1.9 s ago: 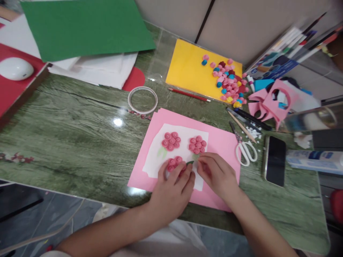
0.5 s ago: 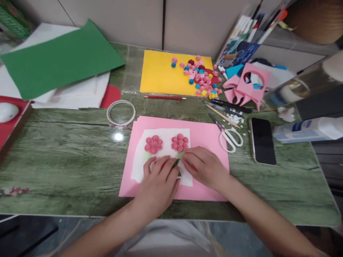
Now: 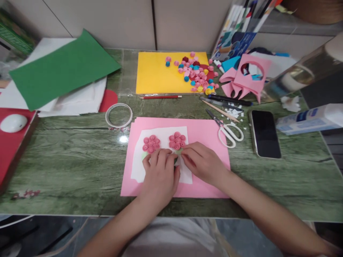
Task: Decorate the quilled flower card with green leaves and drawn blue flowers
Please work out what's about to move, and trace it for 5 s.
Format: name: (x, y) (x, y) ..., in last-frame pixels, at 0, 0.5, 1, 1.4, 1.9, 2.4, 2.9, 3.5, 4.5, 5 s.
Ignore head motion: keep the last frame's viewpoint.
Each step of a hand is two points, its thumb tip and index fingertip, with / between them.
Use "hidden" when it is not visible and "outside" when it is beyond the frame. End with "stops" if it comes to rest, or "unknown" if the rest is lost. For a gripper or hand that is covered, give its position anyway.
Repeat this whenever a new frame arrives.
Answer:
right hand: (185, 156)/(182, 157) (185, 159)/(182, 159) (185, 160)/(180, 158) (184, 160)/(180, 158) (184, 161)/(179, 159) (184, 161)/(180, 161) (191, 158)/(181, 154) (190, 162)/(177, 158) (193, 169)/(181, 169) (193, 174)/(183, 173)

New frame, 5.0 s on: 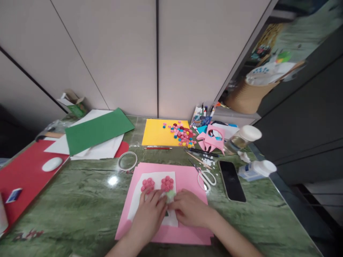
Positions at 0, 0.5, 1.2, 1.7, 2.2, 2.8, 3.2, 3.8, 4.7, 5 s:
left hand: (165, 204)/(168, 196) (174, 203)/(177, 179) (183, 191)/(182, 169) (183, 190)/(182, 169) (184, 190)/(182, 169) (185, 190)/(182, 169) (185, 188)/(182, 167) (177, 183)/(175, 164) (159, 173)/(160, 161) (158, 173)/(160, 161)
right hand: (178, 212)/(171, 212) (204, 130)/(199, 128) (201, 108)/(204, 109) (206, 109)/(208, 111) (204, 111)/(208, 110) (206, 109)/(210, 111) (207, 110)/(210, 111) (203, 109)/(200, 108) (204, 110)/(205, 110) (205, 111)/(205, 111)

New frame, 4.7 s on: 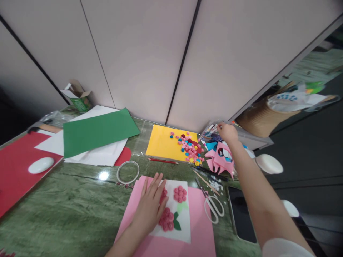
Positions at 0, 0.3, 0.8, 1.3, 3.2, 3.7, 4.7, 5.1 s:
white marker with purple ends: hidden hidden hidden hidden hidden hidden (195, 224) (158, 236)
left hand: (164, 196)/(167, 180) (163, 196)/(167, 181) (164, 195)/(167, 182) (163, 195)/(166, 182) (159, 195)/(167, 186) (159, 196)/(166, 187) (177, 233)/(178, 214) (160, 228)/(170, 239)

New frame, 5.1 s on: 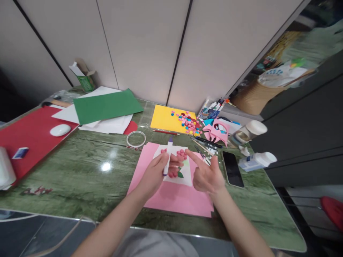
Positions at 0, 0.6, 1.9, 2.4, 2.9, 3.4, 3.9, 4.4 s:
white card with pink quilled flowers: (172, 164) (172, 164) (173, 168) (175, 179) stops
white marker with purple ends: (168, 158) (173, 164) (206, 157) (204, 157) (207, 157) (207, 158) (192, 159) (191, 160)
left hand: (169, 153)/(177, 161) (173, 158)/(180, 165) (154, 157)/(160, 146) (155, 160)/(162, 154) (152, 164)/(157, 169) (168, 180)/(169, 187) (205, 205)/(201, 208) unknown
right hand: (214, 155)/(185, 152) (196, 163)/(188, 154) (199, 151)/(199, 149) (197, 153)/(197, 151) (199, 154)/(198, 153) (197, 155)/(199, 155) (184, 158)/(186, 160) (182, 159)/(185, 161)

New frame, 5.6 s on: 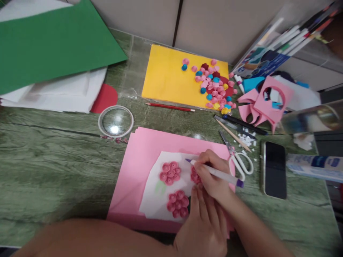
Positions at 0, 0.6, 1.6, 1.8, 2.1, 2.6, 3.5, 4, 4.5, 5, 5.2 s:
white marker with purple ends: (216, 173) (215, 173) (216, 173) (218, 173) (215, 172) (217, 172) (215, 172) (215, 172) (217, 172) (217, 172) (221, 165)
right hand: (197, 163)/(201, 170) (197, 165)/(202, 172) (198, 164)/(204, 172) (199, 164)/(203, 171) (197, 164)/(201, 170) (198, 164)/(203, 172) (197, 163)/(202, 170) (198, 163)/(201, 170) (198, 164)/(202, 171) (199, 164)/(204, 172) (202, 158)/(207, 165)

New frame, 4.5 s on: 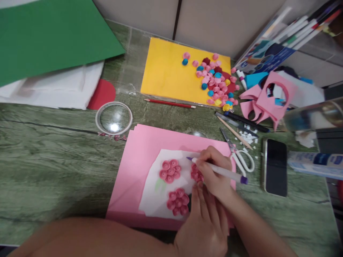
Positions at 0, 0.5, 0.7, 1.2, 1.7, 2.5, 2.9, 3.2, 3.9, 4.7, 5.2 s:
white marker with purple ends: (219, 170) (218, 170) (222, 162) (263, 144) outside hidden hidden hidden hidden hidden hidden
left hand: (221, 218)/(216, 199) (221, 218)/(216, 200) (221, 219)/(217, 199) (222, 225)/(217, 203) (207, 211)/(209, 181) (198, 191)/(204, 176) (196, 187)/(206, 175) (197, 190)/(207, 174) (202, 204)/(206, 178) (200, 188)/(205, 179) (200, 187)/(203, 178)
right hand: (199, 162)/(203, 169) (199, 162)/(205, 169) (203, 156)/(208, 163) (245, 135)/(236, 129) outside outside outside (319, 7)/outside (325, 33)/(310, 36) (334, 6)/(323, 14) outside/(331, 6)

